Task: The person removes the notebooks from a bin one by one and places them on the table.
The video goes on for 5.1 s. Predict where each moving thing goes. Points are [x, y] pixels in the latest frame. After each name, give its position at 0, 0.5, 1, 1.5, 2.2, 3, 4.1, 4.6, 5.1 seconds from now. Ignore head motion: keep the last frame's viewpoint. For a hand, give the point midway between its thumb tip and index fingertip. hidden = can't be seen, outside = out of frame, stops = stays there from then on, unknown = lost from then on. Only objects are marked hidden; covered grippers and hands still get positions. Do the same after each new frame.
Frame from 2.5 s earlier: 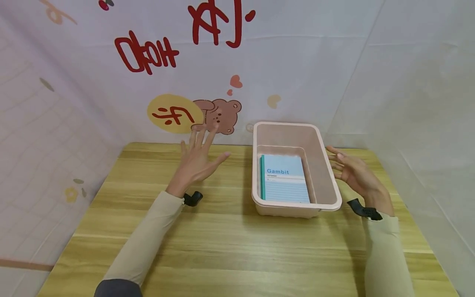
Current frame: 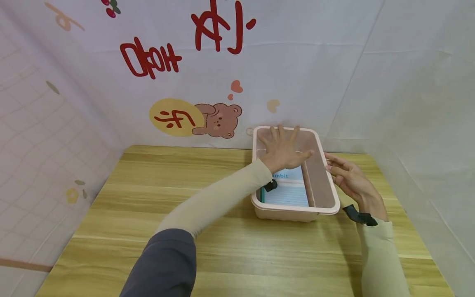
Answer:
light blue Gambit notebook: [284, 184] [284, 184] [284, 184] [284, 184] [284, 183] [285, 182] [288, 178] [289, 175] [288, 167]
left hand: [308, 138] [307, 147] [305, 157] [302, 160] [301, 164] [302, 161] [306, 159] [309, 154] [310, 142]

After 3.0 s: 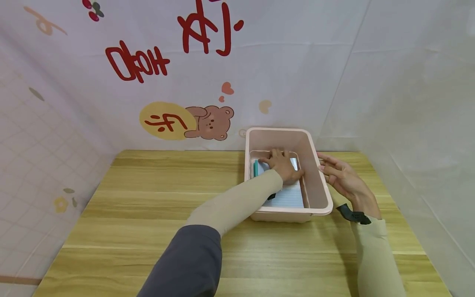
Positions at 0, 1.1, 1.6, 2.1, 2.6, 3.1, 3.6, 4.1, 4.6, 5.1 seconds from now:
light blue Gambit notebook: [278, 183] [281, 180] [282, 176] [280, 169] [280, 154] [263, 138] [231, 139] [210, 150] [204, 166] [205, 172]
left hand: [295, 162] [299, 160] [302, 154] [302, 143] [306, 123] [286, 95] [250, 100] [227, 115] [223, 136] [224, 145]

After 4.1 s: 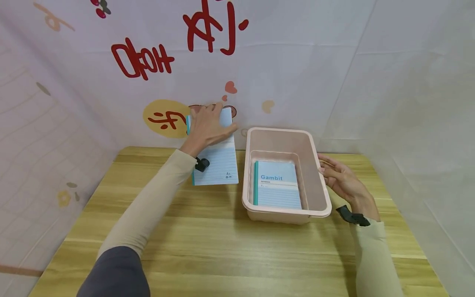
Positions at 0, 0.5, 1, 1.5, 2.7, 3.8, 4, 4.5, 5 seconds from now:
light blue Gambit notebook: [213, 148] [206, 164] [207, 170] [208, 173] stops
left hand: [230, 113] [225, 134] [226, 144] [226, 148] [228, 149] [242, 130] [248, 128] [267, 123] [286, 126]

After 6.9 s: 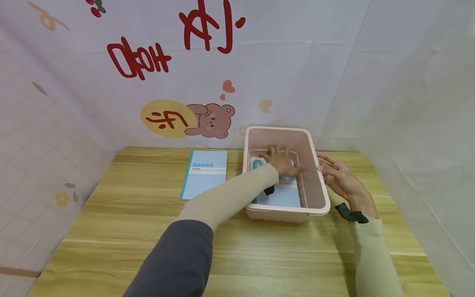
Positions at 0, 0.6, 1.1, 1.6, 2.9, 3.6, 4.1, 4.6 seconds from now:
light blue Gambit notebook: [275, 184] [275, 184] [276, 184] [276, 183] [277, 177] [282, 171] [285, 159] [280, 147]
left hand: [298, 158] [295, 163] [295, 163] [293, 163] [298, 161] [306, 144] [310, 133] [307, 116]

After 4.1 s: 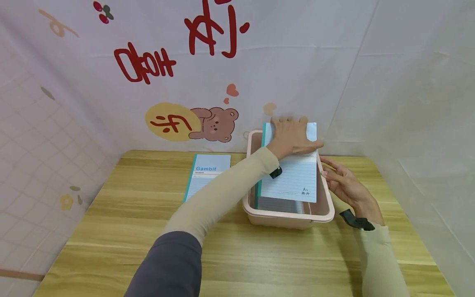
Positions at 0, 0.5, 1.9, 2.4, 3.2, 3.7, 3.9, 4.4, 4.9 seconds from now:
light blue Gambit notebook: [289, 162] [284, 150] [214, 146] [192, 154] [162, 171] [161, 177] [162, 178] [163, 181] [164, 182]
left hand: [314, 136] [310, 120] [235, 111] [210, 120] [181, 144] [180, 152] [182, 155] [184, 160] [186, 157]

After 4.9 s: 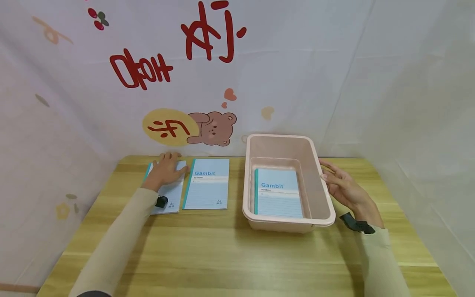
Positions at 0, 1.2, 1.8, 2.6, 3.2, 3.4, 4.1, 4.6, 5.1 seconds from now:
left hand: [184, 162] [227, 140] [251, 137] [276, 136] [294, 135] [299, 140] [302, 155] [300, 163] [297, 164]

